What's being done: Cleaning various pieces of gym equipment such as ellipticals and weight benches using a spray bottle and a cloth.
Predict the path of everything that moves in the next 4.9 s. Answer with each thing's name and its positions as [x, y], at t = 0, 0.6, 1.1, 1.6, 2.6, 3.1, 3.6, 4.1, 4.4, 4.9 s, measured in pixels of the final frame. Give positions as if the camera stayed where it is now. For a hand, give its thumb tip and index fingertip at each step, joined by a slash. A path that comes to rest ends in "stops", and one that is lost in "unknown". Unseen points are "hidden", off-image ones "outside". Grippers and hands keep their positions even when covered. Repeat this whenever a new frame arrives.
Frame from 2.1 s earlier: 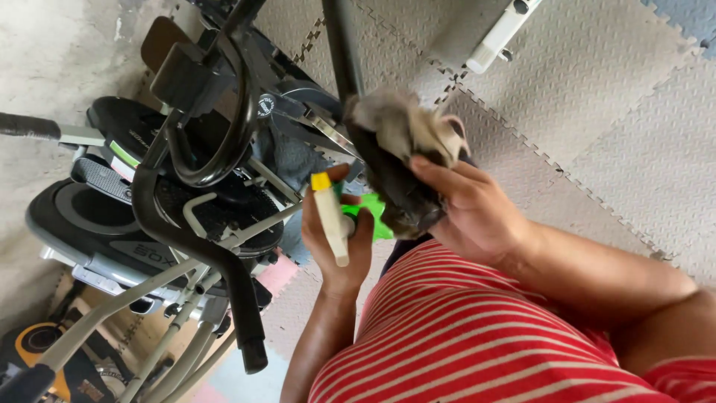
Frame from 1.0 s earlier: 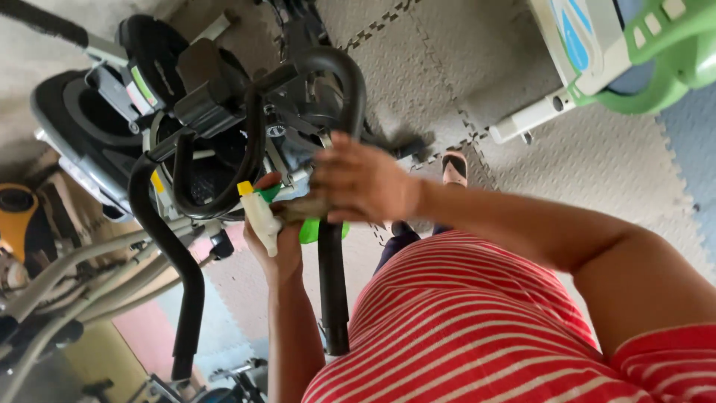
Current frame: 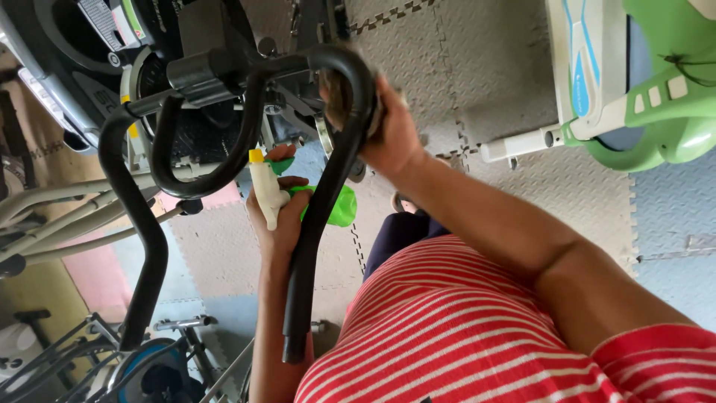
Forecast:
green spray bottle with white and yellow nozzle: [289, 199] [263, 201] [274, 212] [286, 196] [283, 172] [264, 184] [222, 206] [150, 186] [152, 106] [184, 26]
gray-brown cleaning cloth: [345, 103] [299, 208] [331, 86] [312, 15] [270, 38] [183, 90] [178, 84] [183, 76] [192, 37] [173, 41]
left hand: [303, 195]/[284, 151] [282, 199]/[271, 163] [296, 203]/[274, 170] [295, 194]/[291, 144] [295, 168]/[286, 120] [281, 183]/[257, 127] [232, 182]/[191, 165] [149, 146]/[102, 134] [146, 55]/[102, 62] outside/[126, 9]
right hand: [378, 71]/[339, 70] [303, 215]/[319, 168] [342, 118]/[304, 73] outside [273, 58]/[265, 46] [195, 106]/[168, 92] [203, 98]/[168, 91] [188, 83]/[167, 77] [219, 43]/[174, 54] [184, 49]/[181, 55]

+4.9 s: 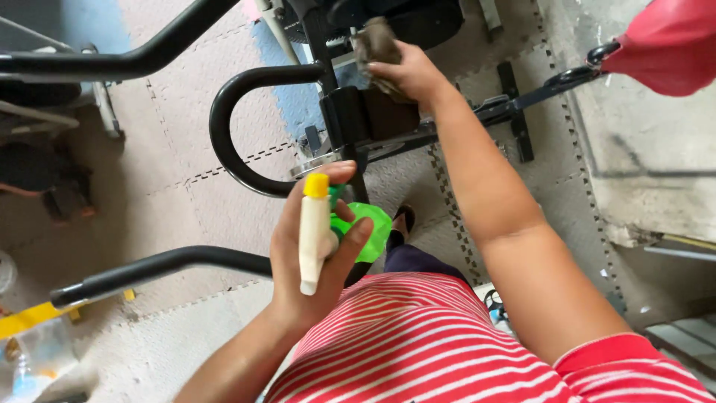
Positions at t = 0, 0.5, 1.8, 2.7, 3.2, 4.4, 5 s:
green spray bottle with white and yellow nozzle: [333, 233] [323, 222] [416, 258] [409, 298] [498, 223] [632, 67] [631, 68]
gray-brown cleaning cloth: [378, 50] [398, 97] [470, 174] [480, 228] [543, 141] [612, 38] outside
left hand: [367, 225]/[346, 173] [345, 201]/[315, 169] [426, 265]/[421, 211] [426, 297]/[420, 254] [521, 225]/[519, 177] [652, 61]/[632, 33] [637, 74]/[628, 33]
right hand: [371, 66]/[368, 54] [396, 117]/[408, 81] [464, 211]/[464, 167] [457, 252]/[476, 219] [543, 162]/[536, 143] [607, 47]/[610, 32] [699, 5]/outside

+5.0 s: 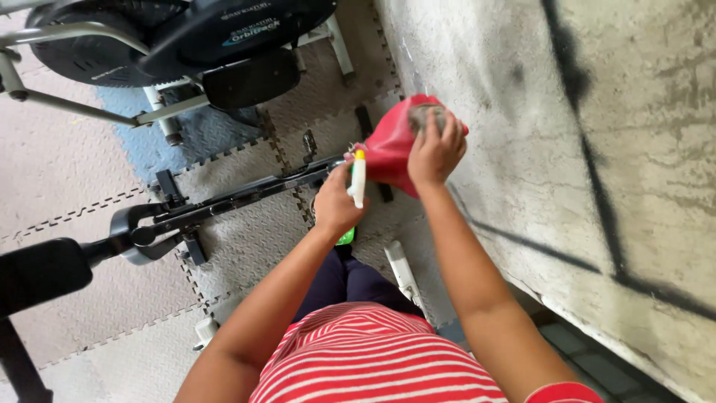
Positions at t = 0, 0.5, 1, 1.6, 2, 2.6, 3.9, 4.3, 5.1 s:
green spray bottle with white and yellow nozzle: [355, 193] [363, 185] [364, 187] [364, 186] [361, 186] [344, 183] [348, 198] [356, 195] [325, 231]
gray-brown cleaning cloth: [425, 119] [390, 112] [393, 131] [445, 129] [442, 127] [373, 182] [398, 113] [416, 141] [334, 150]
left hand: [362, 198]/[348, 160] [370, 187]/[365, 157] [364, 195]/[371, 158] [366, 194]/[374, 158] [364, 194]/[373, 157] [350, 192]/[371, 151] [351, 209]/[361, 176] [358, 211]/[365, 175] [332, 231]/[312, 202]
right hand: [420, 129]/[430, 105] [388, 126]/[390, 105] [390, 144]/[386, 130] [438, 133]/[448, 117] [439, 129]/[450, 118] [374, 188]/[376, 168] [398, 125]/[397, 98] [418, 158]/[410, 137] [347, 152]/[335, 139]

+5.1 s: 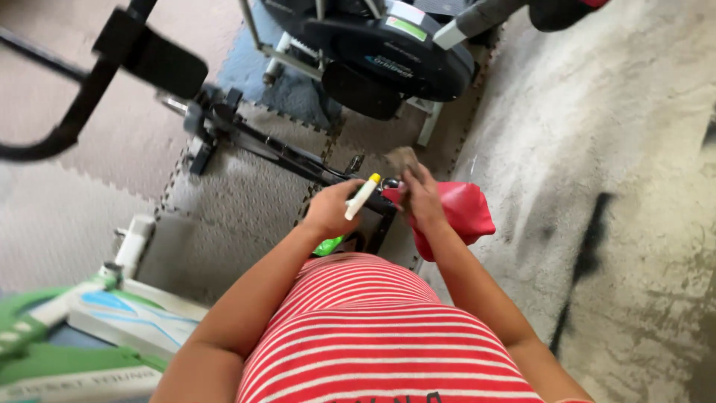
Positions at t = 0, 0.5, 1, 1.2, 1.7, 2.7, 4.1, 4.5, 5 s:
green spray bottle with white and yellow nozzle: [352, 208] [325, 222] [224, 197] [170, 167] [117, 150] [124, 179] [132, 146] [65, 140] outside
gray-brown cleaning cloth: [403, 166] [335, 166] [250, 143] [203, 84] [155, 46] [206, 47] outside [88, 19] [39, 146]
left hand: [358, 213]/[363, 182] [328, 230]/[327, 207] [235, 194]/[215, 171] [178, 168]/[157, 139] [132, 158]/[106, 114] [131, 184]/[124, 146] [139, 149]/[136, 114] [87, 138]/[64, 96] outside
right hand: [411, 173]/[409, 160] [338, 161]/[332, 154] [252, 130]/[244, 126] [203, 83]/[197, 70] [161, 66]/[164, 25] [213, 61]/[211, 36] [169, 18]/[166, 9] [78, 9]/[77, 1] [49, 150]/[37, 132]

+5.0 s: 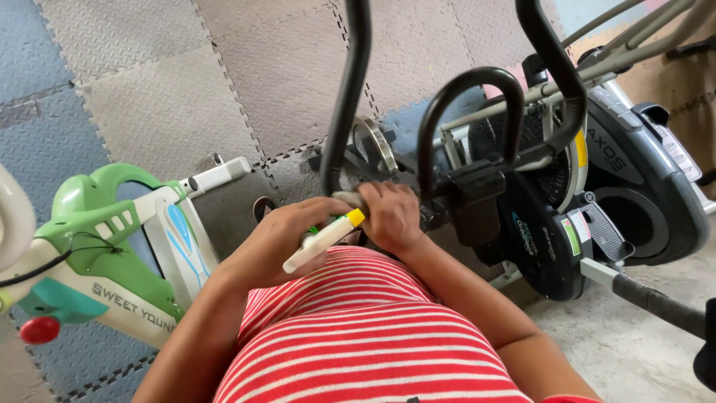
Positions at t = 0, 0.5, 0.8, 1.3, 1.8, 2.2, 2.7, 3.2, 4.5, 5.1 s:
green spray bottle with white and yellow nozzle: [317, 243] [261, 216] [242, 196] [235, 191] [224, 165] [254, 98] [310, 82] [305, 28] outside outside
gray-brown cleaning cloth: [351, 200] [328, 154] [325, 148] [318, 139] [351, 88] [361, 31] outside outside outside outside
left hand: [328, 257]/[350, 212] [267, 229]/[295, 189] [248, 208]/[275, 172] [236, 202]/[261, 168] [230, 170]/[254, 141] [259, 116]/[280, 65] [315, 90]/[334, 52] [311, 50]/outside outside outside
right hand: [355, 209]/[360, 191] [314, 186]/[322, 130] [313, 172]/[355, 127] [315, 156]/[354, 119] [333, 118]/[381, 54] [349, 56]/outside outside outside outside outside

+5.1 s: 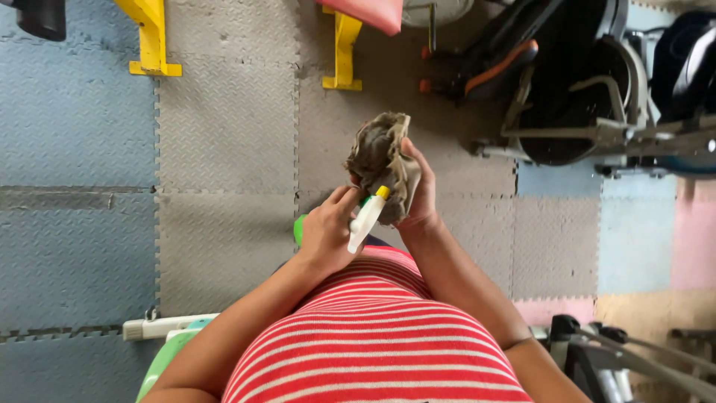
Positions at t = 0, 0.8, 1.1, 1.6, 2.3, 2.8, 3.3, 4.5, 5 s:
green spray bottle with white and yellow nozzle: [362, 222] [269, 31] outside outside outside outside outside outside outside
gray-brown cleaning cloth: [383, 162] outside outside outside outside outside outside outside outside
left hand: [365, 223]/[364, 198] [279, 38]/[272, 1] outside outside outside outside outside outside outside
right hand: [408, 138]/[370, 135] outside outside outside outside outside outside outside outside

